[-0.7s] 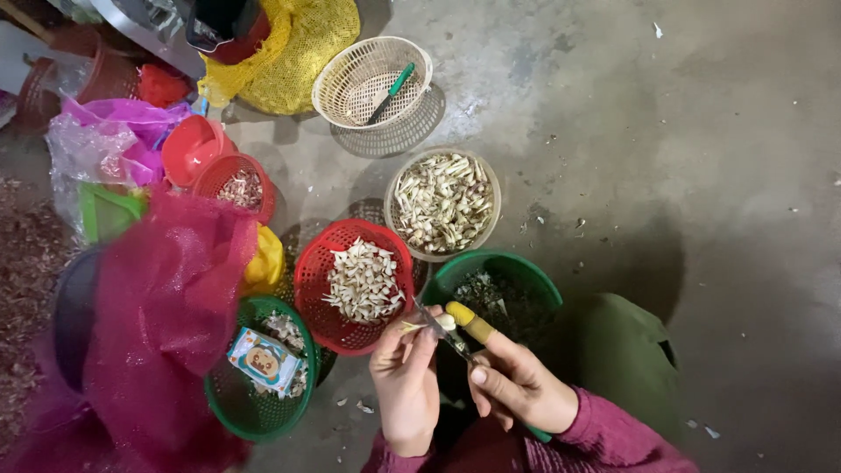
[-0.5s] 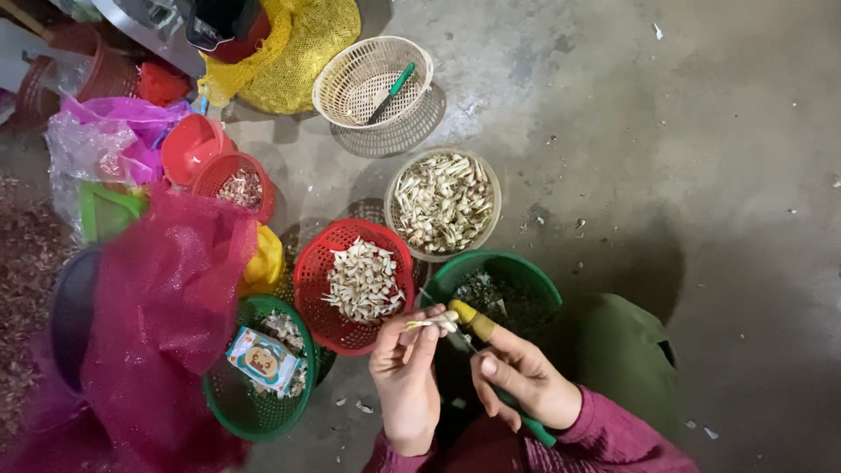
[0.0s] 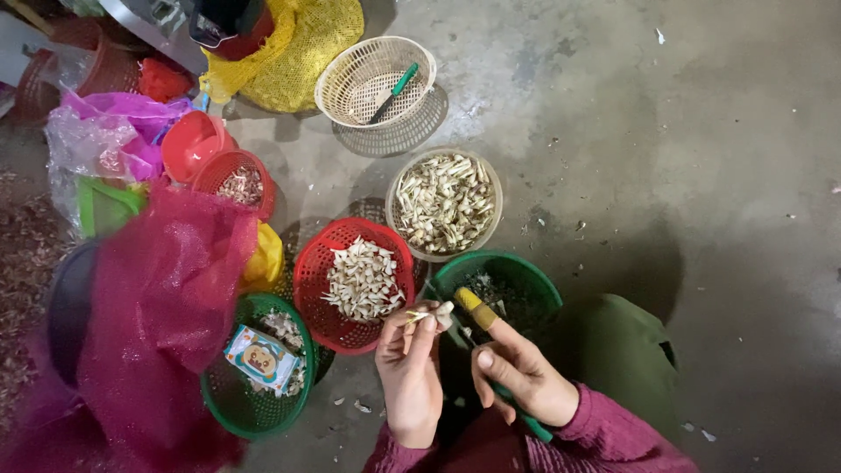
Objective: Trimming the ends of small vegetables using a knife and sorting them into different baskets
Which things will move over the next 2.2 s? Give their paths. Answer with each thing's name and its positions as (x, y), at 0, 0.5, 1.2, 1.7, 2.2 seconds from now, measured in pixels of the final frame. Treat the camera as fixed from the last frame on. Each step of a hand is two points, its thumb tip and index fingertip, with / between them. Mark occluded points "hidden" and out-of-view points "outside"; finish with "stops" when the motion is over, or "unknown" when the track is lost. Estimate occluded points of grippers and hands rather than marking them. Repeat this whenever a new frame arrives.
left hand: (427, 325)/(422, 315) (434, 326)/(429, 307) (435, 332)/(415, 301) (436, 338)/(409, 296) (429, 324)/(414, 284)
right hand: (483, 355)/(464, 302) (472, 361)/(462, 303) (480, 358)/(469, 302) (479, 364)/(470, 300) (478, 358)/(456, 320)

